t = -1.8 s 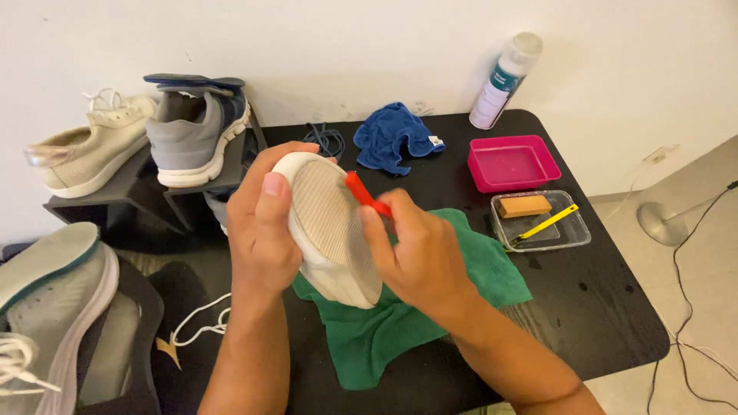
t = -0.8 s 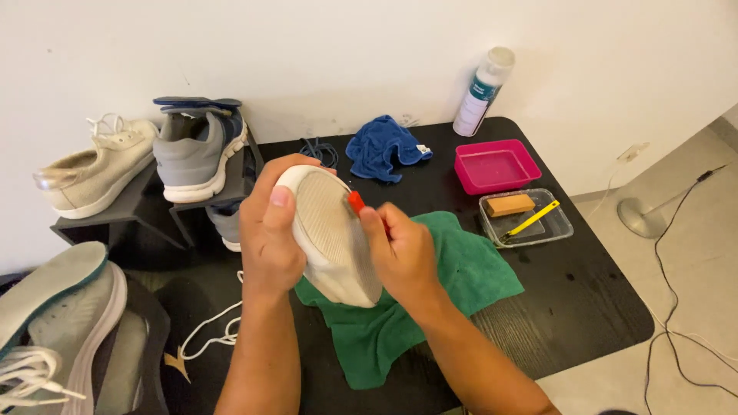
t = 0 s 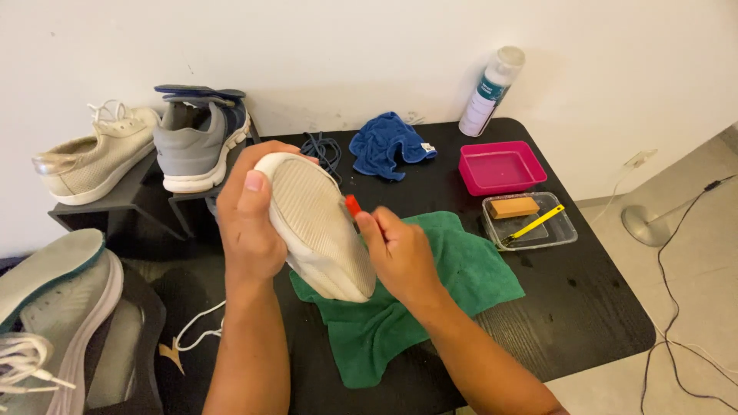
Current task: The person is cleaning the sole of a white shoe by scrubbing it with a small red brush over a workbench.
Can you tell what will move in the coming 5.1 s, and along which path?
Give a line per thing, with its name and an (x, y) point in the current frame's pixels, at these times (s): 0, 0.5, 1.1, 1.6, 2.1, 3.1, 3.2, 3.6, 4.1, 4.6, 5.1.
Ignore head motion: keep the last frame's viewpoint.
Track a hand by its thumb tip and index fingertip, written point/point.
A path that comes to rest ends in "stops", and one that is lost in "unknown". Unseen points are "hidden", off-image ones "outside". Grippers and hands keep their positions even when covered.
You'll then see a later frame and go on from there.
white shoe with ribbed sole: (319, 227) (328, 230) (325, 229) (312, 223) (312, 224) (314, 222) (316, 225) (305, 223) (299, 220) (300, 220) (294, 214)
small red brush: (359, 216) (355, 196) (350, 196) (334, 196) (337, 203) (345, 228) (352, 242) (331, 220) (320, 211) (319, 214) (319, 233)
left hand: (256, 174)/(300, 154) (268, 178)/(313, 156) (278, 182)/(320, 157) (258, 172)/(301, 151) (260, 173)/(304, 153) (264, 171)/(306, 150) (266, 171)/(307, 150) (255, 169)/(297, 150) (249, 170)/(295, 150) (250, 171)/(298, 149) (233, 167)/(285, 145)
right hand: (363, 214)/(373, 243) (359, 199)/(367, 227) (353, 200)/(362, 228) (337, 201)/(352, 226) (342, 210)/(352, 231) (345, 232)/(356, 250) (351, 241)/(361, 258) (331, 227)/(347, 241) (317, 220)/(333, 236) (317, 222)/(332, 241) (316, 234)/(332, 253)

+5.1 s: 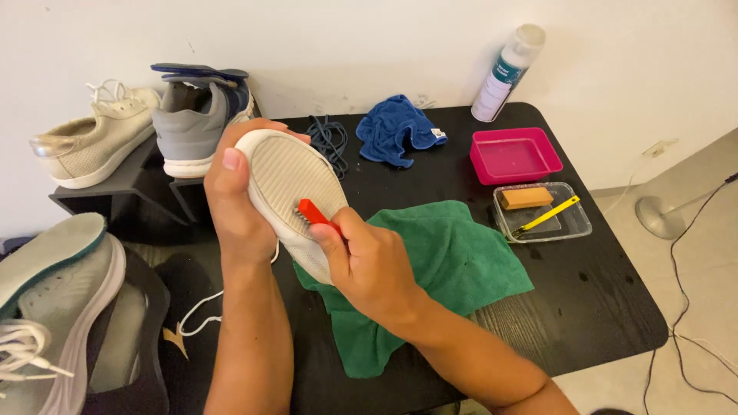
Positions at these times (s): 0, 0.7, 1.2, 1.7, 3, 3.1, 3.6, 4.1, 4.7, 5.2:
white shoe with ribbed sole: (295, 204) (300, 204) (295, 207) (296, 200) (303, 208) (304, 204) (301, 201) (312, 205) (312, 204) (319, 204)
small red brush: (322, 222) (336, 242) (324, 201) (336, 205) (330, 233) (337, 247) (318, 213) (326, 219) (332, 210) (343, 218)
left hand: (228, 153)/(285, 129) (225, 151)/(285, 129) (235, 155)/(290, 129) (242, 152)/(290, 127) (243, 153)/(299, 140) (242, 153)/(298, 139) (242, 146)/(297, 133) (251, 151)/(308, 139) (256, 153)/(311, 138) (264, 158)/(313, 138)
right hand: (319, 224)/(336, 244) (330, 246)/(347, 262) (319, 209)/(340, 223) (332, 205)/(346, 224) (327, 240)/(351, 252) (335, 253)/(355, 265) (317, 225)/(340, 238) (326, 234)/(345, 244) (330, 219)/(342, 231) (342, 227)/(362, 244)

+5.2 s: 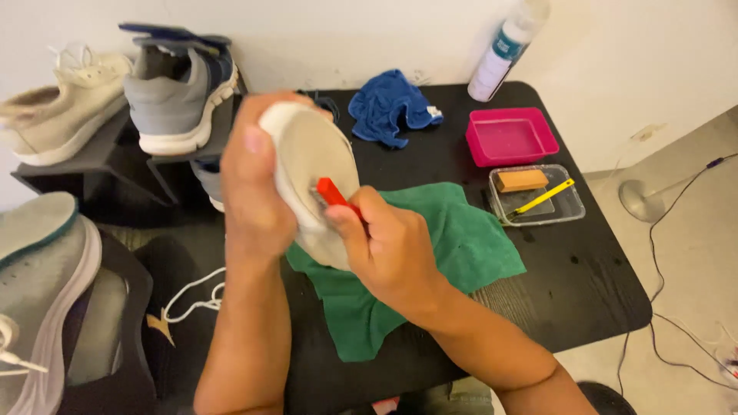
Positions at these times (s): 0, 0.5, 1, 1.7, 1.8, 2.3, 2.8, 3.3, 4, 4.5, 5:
white shoe with ribbed sole: (315, 186) (320, 191) (304, 185) (306, 189) (301, 184) (303, 184) (300, 186) (297, 183) (311, 198) (296, 213) (316, 218)
small red brush: (339, 202) (345, 182) (336, 186) (335, 157) (344, 177) (335, 154) (331, 155) (356, 204) (425, 234) (406, 248) (369, 212)
left hand: (254, 133)/(307, 112) (256, 133)/(311, 116) (233, 124)/(294, 110) (241, 130)/(298, 115) (230, 127)/(292, 112) (230, 127)/(287, 111) (230, 126)/(298, 114) (216, 121)/(281, 107) (227, 131)/(300, 101) (211, 146)/(288, 121) (230, 157)/(312, 133)
right hand: (339, 211)/(359, 229) (341, 191)/(365, 208) (331, 192)/(357, 209) (329, 170)/(359, 186) (335, 187)/(364, 203) (331, 166)/(358, 183) (324, 170)/(356, 191) (363, 217)/(358, 230) (425, 251)/(414, 245) (413, 261)/(408, 285) (376, 223)/(390, 248)

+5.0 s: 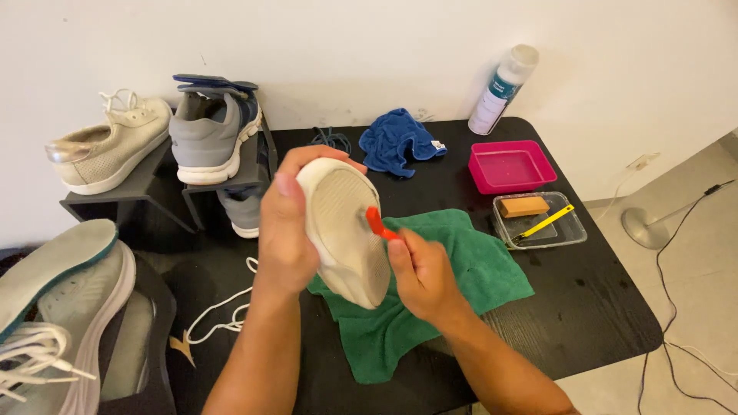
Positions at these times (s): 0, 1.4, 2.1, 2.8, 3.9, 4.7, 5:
white shoe with ribbed sole: (346, 232) (340, 199) (349, 200) (356, 209) (365, 209) (366, 217) (368, 219)
small red brush: (384, 232) (371, 198) (377, 196) (370, 219) (378, 226) (375, 238) (377, 243)
left hand: (280, 178)/(341, 159) (284, 162)/(310, 144) (292, 165)/(317, 147) (306, 177)/(331, 156) (321, 183)/(344, 158) (316, 187)/(350, 159) (321, 189)/(355, 162)
right hand: (392, 242)/(404, 266) (374, 199)/(409, 212) (377, 198)/(417, 213) (375, 219)/(414, 240) (381, 222)/(420, 246) (380, 231)/(421, 258) (378, 236)/(418, 261)

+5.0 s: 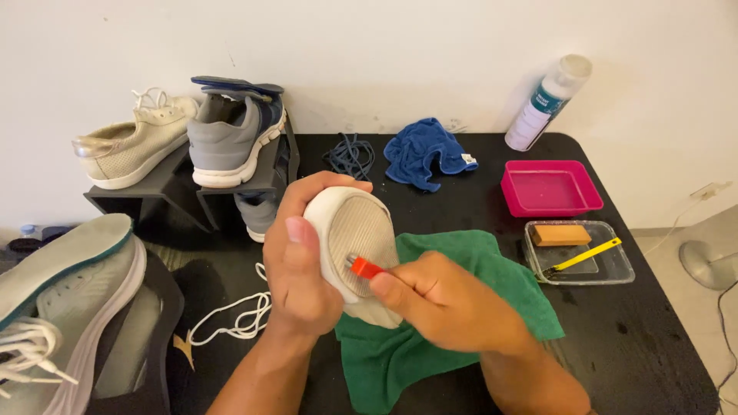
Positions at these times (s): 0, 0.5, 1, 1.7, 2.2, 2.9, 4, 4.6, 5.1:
white shoe with ribbed sole: (355, 255) (355, 254) (357, 254) (362, 255) (361, 252) (359, 251) (345, 241) (351, 242) (354, 245)
small red brush: (376, 273) (376, 263) (386, 241) (388, 250) (384, 264) (407, 218) (387, 224) (391, 220) (389, 232)
left hand: (298, 221)/(350, 187) (300, 223)/(351, 187) (295, 224)/(350, 187) (300, 227)/(358, 190) (303, 226)/(360, 189) (299, 217)/(353, 179) (278, 217)/(336, 176) (290, 222)/(341, 181) (296, 220)/(349, 181)
right hand: (377, 266)/(421, 297) (383, 261)/(427, 292) (388, 248)/(425, 288) (387, 271)/(427, 304) (388, 274)/(428, 307) (420, 231)/(430, 251) (391, 240)/(426, 268) (391, 236)/(429, 268) (390, 243)/(430, 274)

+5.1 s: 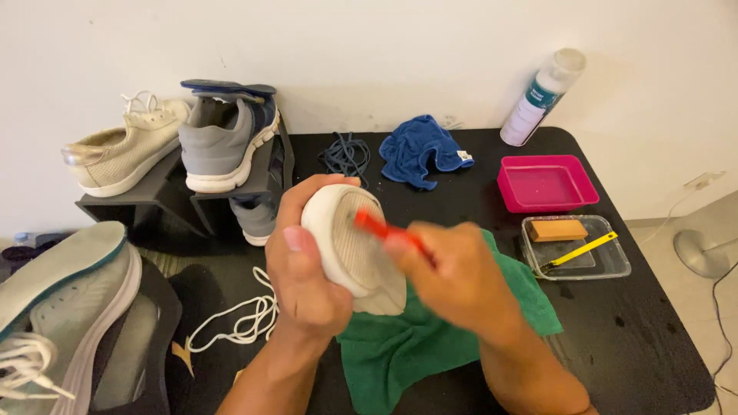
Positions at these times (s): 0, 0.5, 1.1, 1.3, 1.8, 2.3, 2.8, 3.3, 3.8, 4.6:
white shoe with ribbed sole: (354, 249) (356, 251) (366, 252) (367, 255) (368, 250) (373, 245) (373, 241) (373, 247) (371, 246) (378, 250)
small red brush: (389, 233) (389, 240) (401, 234) (401, 243) (398, 242) (402, 244) (398, 240) (402, 246) (402, 237) (406, 235)
left hand: (294, 227)/(347, 183) (300, 235)/(347, 187) (309, 239)/(358, 191) (314, 241)/(360, 191) (318, 234)/(365, 189) (324, 222)/(372, 182) (322, 220)/(369, 183) (323, 219)/(374, 185) (322, 216)/(372, 181) (329, 220)/(378, 185)
right hand: (390, 244)/(431, 274) (392, 246)/(431, 278) (401, 257)/(437, 289) (398, 263)/(438, 292) (401, 254)/(442, 283) (402, 250)/(442, 279) (400, 249)/(446, 278) (404, 251)/(443, 281) (403, 246)/(444, 277) (409, 246)/(449, 280)

